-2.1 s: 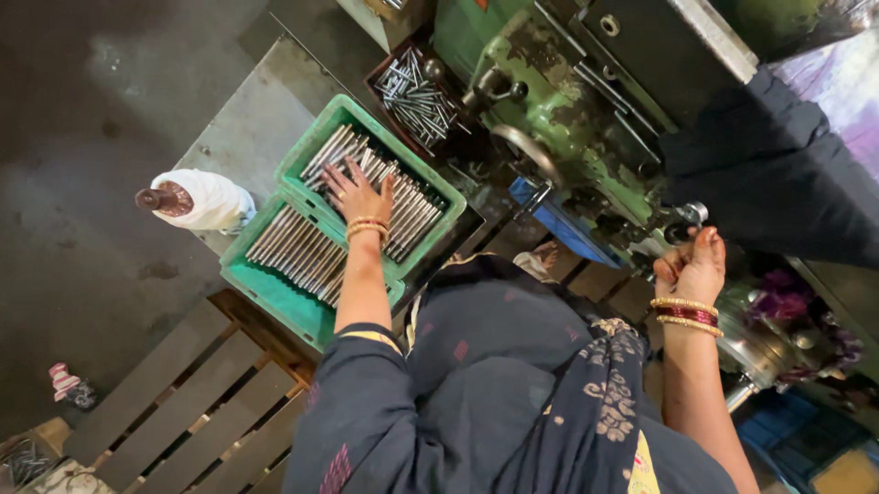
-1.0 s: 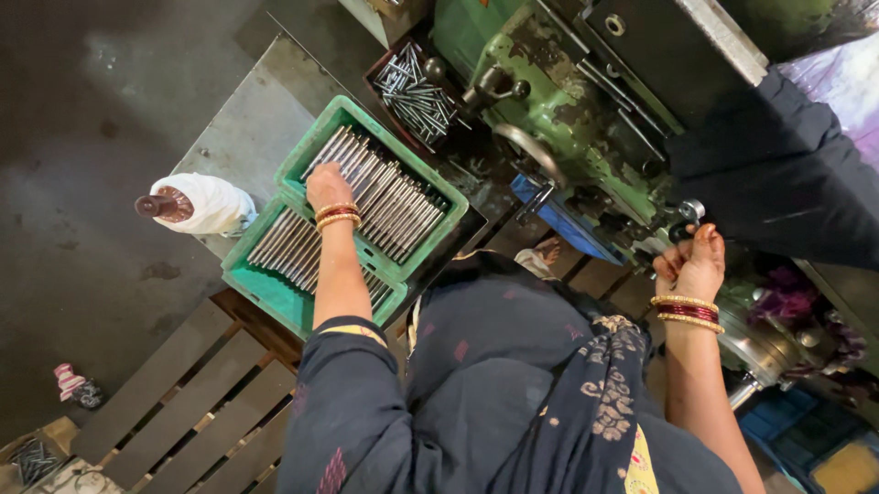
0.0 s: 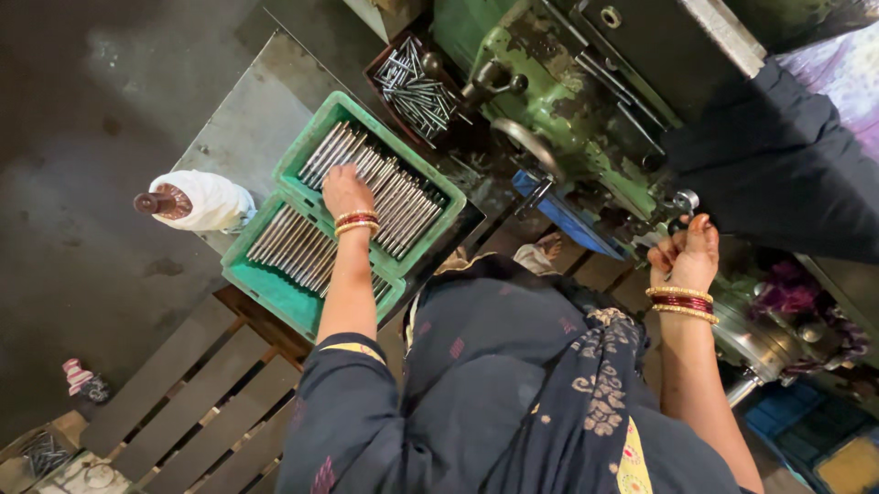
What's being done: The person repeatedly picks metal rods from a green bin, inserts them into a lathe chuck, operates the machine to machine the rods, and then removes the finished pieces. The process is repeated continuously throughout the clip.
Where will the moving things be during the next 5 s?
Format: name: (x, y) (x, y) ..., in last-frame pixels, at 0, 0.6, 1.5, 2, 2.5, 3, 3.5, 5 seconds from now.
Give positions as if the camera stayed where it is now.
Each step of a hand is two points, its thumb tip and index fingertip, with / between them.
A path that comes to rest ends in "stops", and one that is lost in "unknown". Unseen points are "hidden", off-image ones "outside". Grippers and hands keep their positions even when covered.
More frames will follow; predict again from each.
ring-shaped metal lathe dog: (685, 203) (687, 200) (683, 199) (687, 207) (693, 202) (669, 193) (694, 205) (624, 157)
steel rod: (346, 161) (363, 173) hidden hidden hidden hidden hidden hidden
left hand: (357, 176)/(355, 165) (381, 177)/(381, 166) (380, 143)/(377, 136) (365, 133)/(359, 131) (390, 163)/(391, 163) (398, 164)/(396, 166) (413, 178)/(413, 178) (356, 272)/(353, 268)
right hand: (708, 214)/(688, 221) (712, 211)/(692, 217) (705, 208)/(687, 217) (709, 217)/(695, 226) (712, 212)/(700, 218) (688, 201)/(678, 210) (713, 215)/(699, 221) (646, 165)/(632, 178)

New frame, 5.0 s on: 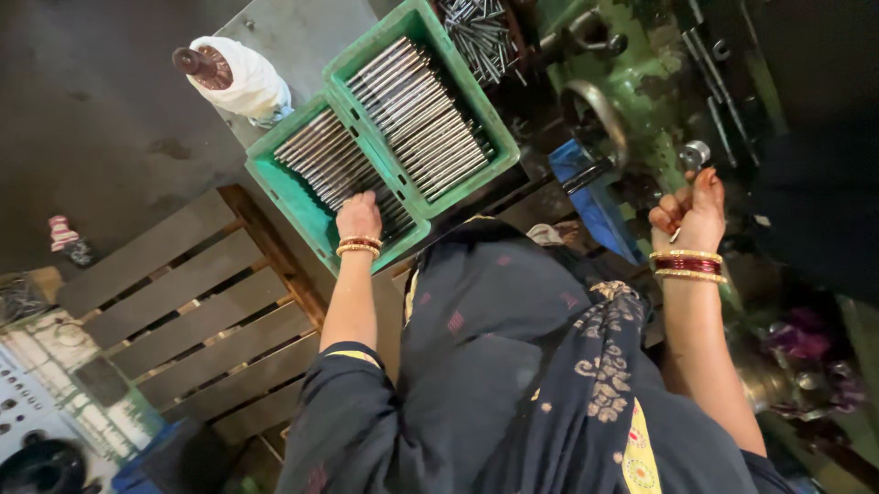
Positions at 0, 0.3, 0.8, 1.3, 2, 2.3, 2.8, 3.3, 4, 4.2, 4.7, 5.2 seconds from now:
ring-shaped metal lathe dog: (695, 155) (676, 164) (627, 150) (602, 165) (624, 258) (652, 267) outside outside outside outside outside outside
steel rod: hidden hidden (521, 129) (554, 215) (596, 196) (644, 191) outside outside outside outside outside outside
left hand: (374, 200)/(373, 196) (375, 209)/(376, 189) (516, 155)/(535, 122) (607, 168)/(610, 153) (644, 256)/(635, 243) (676, 269)/(670, 251) outside outside outside outside outside outside
right hand: (716, 169)/(695, 179) (696, 174)/(682, 185) (647, 160)/(629, 172) (639, 169)/(633, 168) (613, 254)/(611, 280) (630, 268)/(637, 291) outside outside outside outside outside outside

